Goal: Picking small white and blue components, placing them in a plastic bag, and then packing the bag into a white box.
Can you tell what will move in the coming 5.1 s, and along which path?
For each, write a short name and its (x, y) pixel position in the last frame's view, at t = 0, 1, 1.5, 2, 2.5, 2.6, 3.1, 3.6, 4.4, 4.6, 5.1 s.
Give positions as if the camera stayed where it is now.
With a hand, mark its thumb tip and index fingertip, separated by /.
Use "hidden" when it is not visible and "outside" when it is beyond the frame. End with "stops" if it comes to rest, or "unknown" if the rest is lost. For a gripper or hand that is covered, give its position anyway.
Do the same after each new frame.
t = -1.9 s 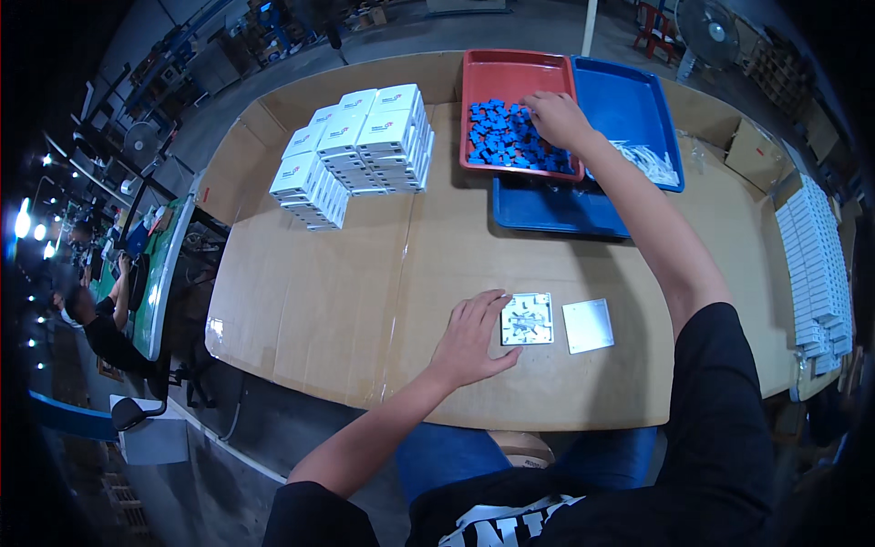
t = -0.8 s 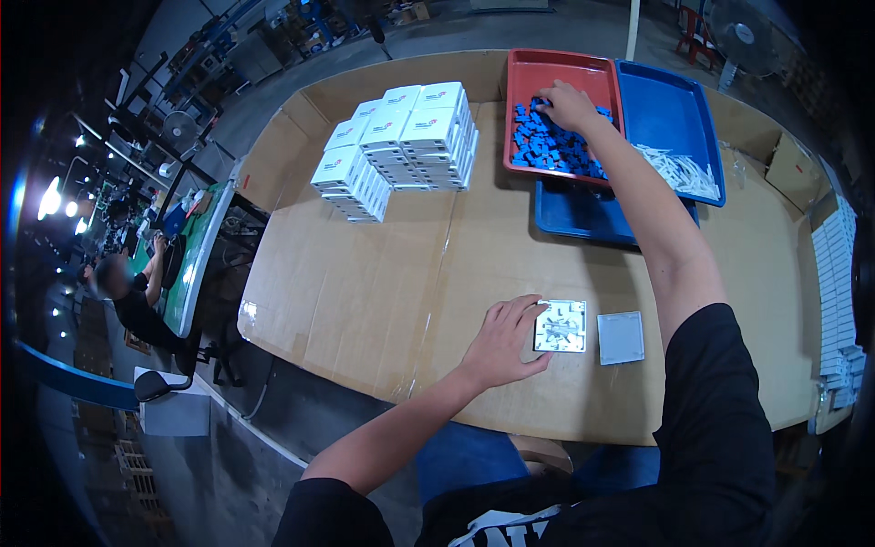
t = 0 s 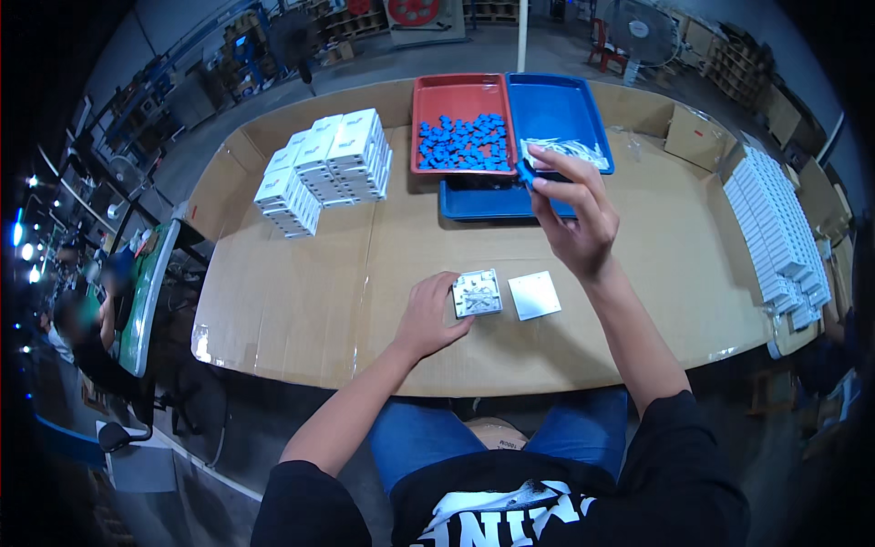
white square plastic box base: (476, 293) (481, 300) (479, 302) (473, 305) (478, 297) (475, 296) (473, 293) (461, 291) (508, 356) (514, 357) (512, 364)
white square lid with logo: (535, 295) (535, 295) (535, 295) (535, 295) (532, 296) (534, 300) (557, 296) (556, 305) (537, 333) (528, 335) (516, 356)
small blue plastic component: (525, 174) (538, 294) (477, 286) (476, 291) (487, 282) (486, 282) (487, 281) (469, 283) (535, 375) stops
left hand: (468, 318)/(458, 279) (473, 326)/(460, 276) (476, 327)/(460, 275) (474, 326)/(459, 273) (472, 324)/(457, 273) (473, 325)/(459, 274) (470, 321)/(457, 276) (470, 313)/(451, 272) (477, 332)/(523, 327) (483, 335)/(526, 331) (481, 344)/(521, 335)
right hand: (532, 188)/(542, 185) (542, 302)/(538, 283) (479, 296)/(477, 278) (471, 300)/(470, 286) (532, 311)/(528, 283) (541, 322)/(537, 292) (568, 284)/(564, 286) (555, 317)/(562, 289) (551, 327)/(522, 304) (541, 337)/(517, 316) (519, 360)/(502, 342)

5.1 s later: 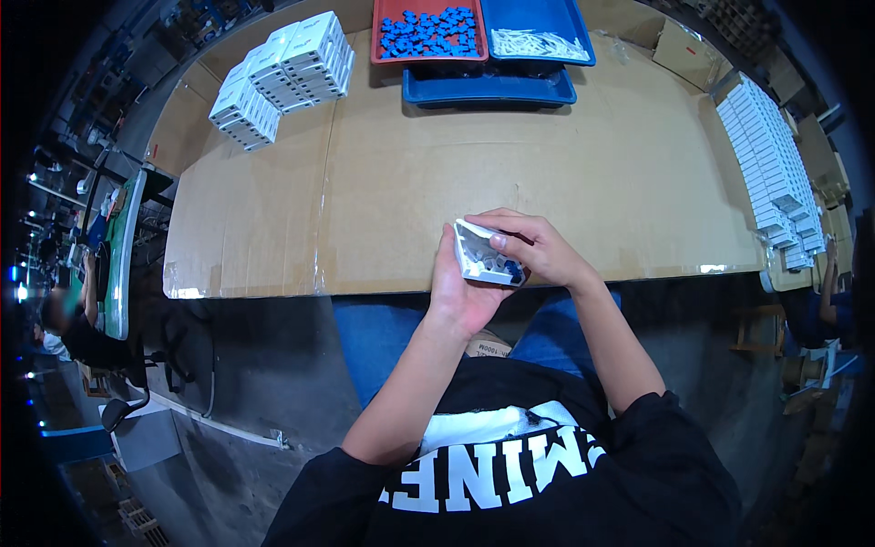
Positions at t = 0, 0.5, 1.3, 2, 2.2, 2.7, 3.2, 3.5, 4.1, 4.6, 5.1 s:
white square plastic box base: (487, 256) (487, 263) (485, 265) (507, 297) (507, 298) (506, 299) (526, 264) (526, 272) (510, 253) (531, 274) (532, 288)
white square lid with logo: (484, 231) (481, 243) (481, 244) (520, 294) (518, 296) (516, 298) (528, 281) (527, 284) (514, 267) (534, 288) (536, 301)
left hand: (448, 228)/(493, 218) (456, 233)/(495, 225) (456, 232)/(491, 230) (469, 244)/(533, 241) (472, 244)/(535, 242) (471, 247)/(529, 246) (525, 277)/(525, 237) (530, 293)/(533, 254) (478, 252)/(441, 203) (525, 305)/(529, 253) (540, 320)/(541, 268)
right hand: (490, 240)/(471, 223) (482, 252)/(465, 235) (474, 245)/(464, 240) (511, 348)/(499, 268) (510, 348)/(500, 270) (508, 345)/(498, 273) (548, 265)/(541, 231) (546, 282)/(535, 256) (522, 277)/(532, 241) (541, 303)/(542, 260) (545, 311)/(544, 271)

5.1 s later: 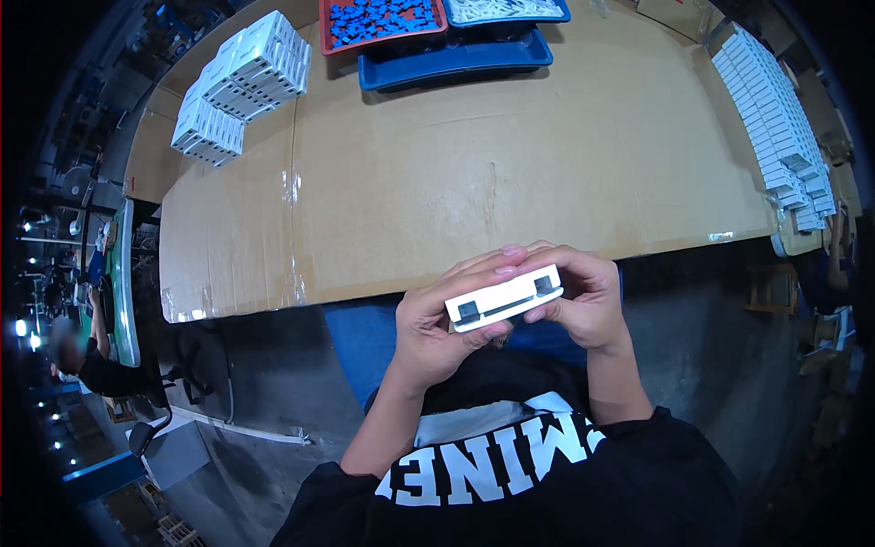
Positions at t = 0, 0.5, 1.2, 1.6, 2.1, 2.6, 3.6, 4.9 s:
white square plastic box base: (503, 294) (502, 294) (512, 259) (499, 278) (475, 263) (475, 263) (471, 242) (502, 246)
white square lid with logo: (507, 310) (506, 310) (509, 276) (502, 292) (481, 279) (479, 283) (475, 257) (495, 248)
right hand: (522, 317)/(516, 273) (518, 319)/(515, 274) (524, 282)/(527, 238) (511, 309)/(513, 264) (502, 285)/(502, 247) (503, 282)/(500, 241) (491, 274)/(490, 246) (483, 296)/(524, 196)

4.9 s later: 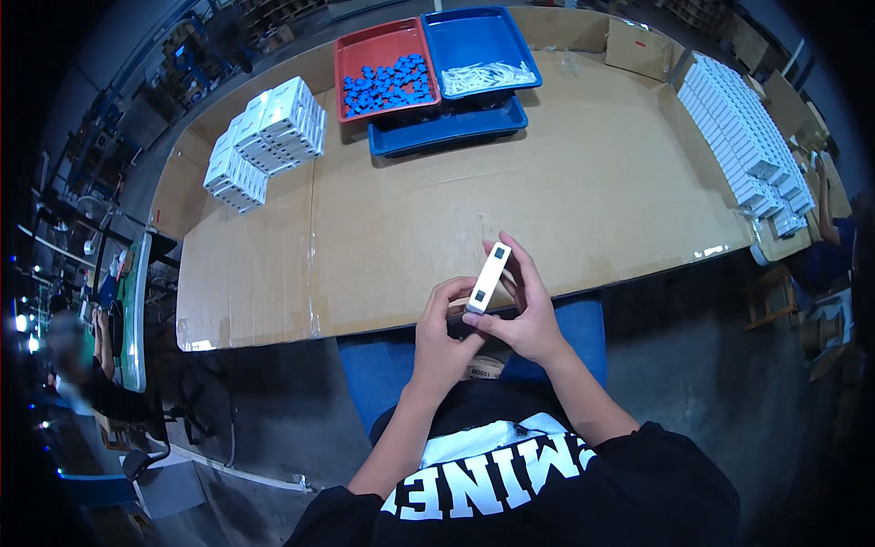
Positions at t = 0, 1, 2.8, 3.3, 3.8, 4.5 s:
white square plastic box base: (489, 278) (645, 269) (776, 237) (773, 231) hidden hidden
white square lid with logo: (484, 279) (645, 276) (776, 237) (773, 231) hidden hidden
right hand: (475, 316)/(505, 236) (632, 284)/(662, 247) (781, 232)/(782, 246) (778, 227)/(777, 231) (784, 255)/(785, 265) (592, 397)/(590, 398)

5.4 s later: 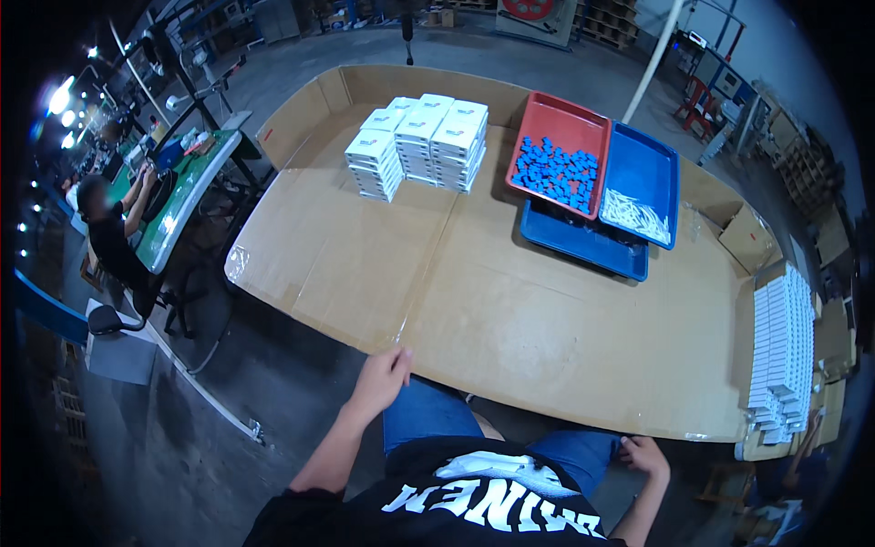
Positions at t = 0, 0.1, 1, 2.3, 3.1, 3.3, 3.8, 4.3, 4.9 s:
white square plastic box with logo lid: (468, 112) (468, 112) (474, 114) (485, 106) (623, 369) (569, 401) (545, 409) (538, 402) (539, 396)
left hand: (411, 353)/(408, 372) (416, 317)/(409, 334) (400, 249)/(399, 246) (404, 243)/(392, 261) (516, 365)/(532, 377) (554, 387)/(577, 396) (542, 392)/(559, 395) (537, 388)/(553, 389) (540, 386)/(551, 388)
right hand: (624, 439)/(622, 450) (640, 416)/(639, 426) (451, 95)/(460, 94) (492, 106)/(499, 88) (650, 336)/(616, 339) (589, 372)/(568, 377) (538, 440)/(562, 390) (529, 432)/(552, 384) (537, 427)/(554, 379)

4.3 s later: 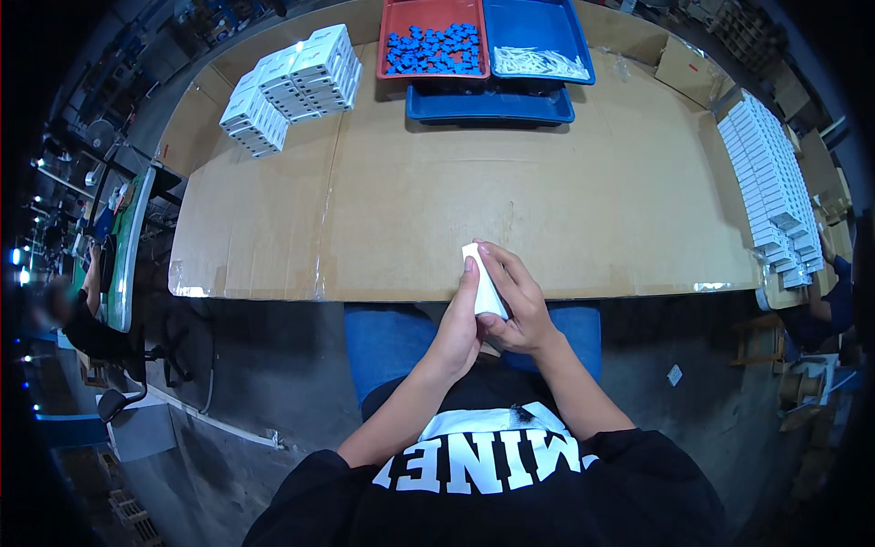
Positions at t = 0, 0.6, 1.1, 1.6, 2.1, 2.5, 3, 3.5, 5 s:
white square plastic box with logo lid: (484, 283) (484, 276) (482, 275) (480, 271) (457, 260) (452, 263) (453, 271) (451, 279) (454, 267)
left hand: (467, 262)/(497, 262) (472, 260)/(497, 263) (471, 261)/(493, 262) (466, 258)/(487, 259) (462, 264)/(438, 223) (447, 273)/(436, 230) (448, 274)/(436, 227) (465, 298)/(431, 233) (418, 264)/(454, 233)
right hand: (475, 319)/(482, 251) (482, 309)/(487, 245) (488, 310)/(485, 248) (496, 300)/(484, 239) (464, 296)/(467, 251) (463, 298)/(464, 257) (478, 289)/(464, 256) (458, 297)/(455, 258) (475, 290)/(481, 244)

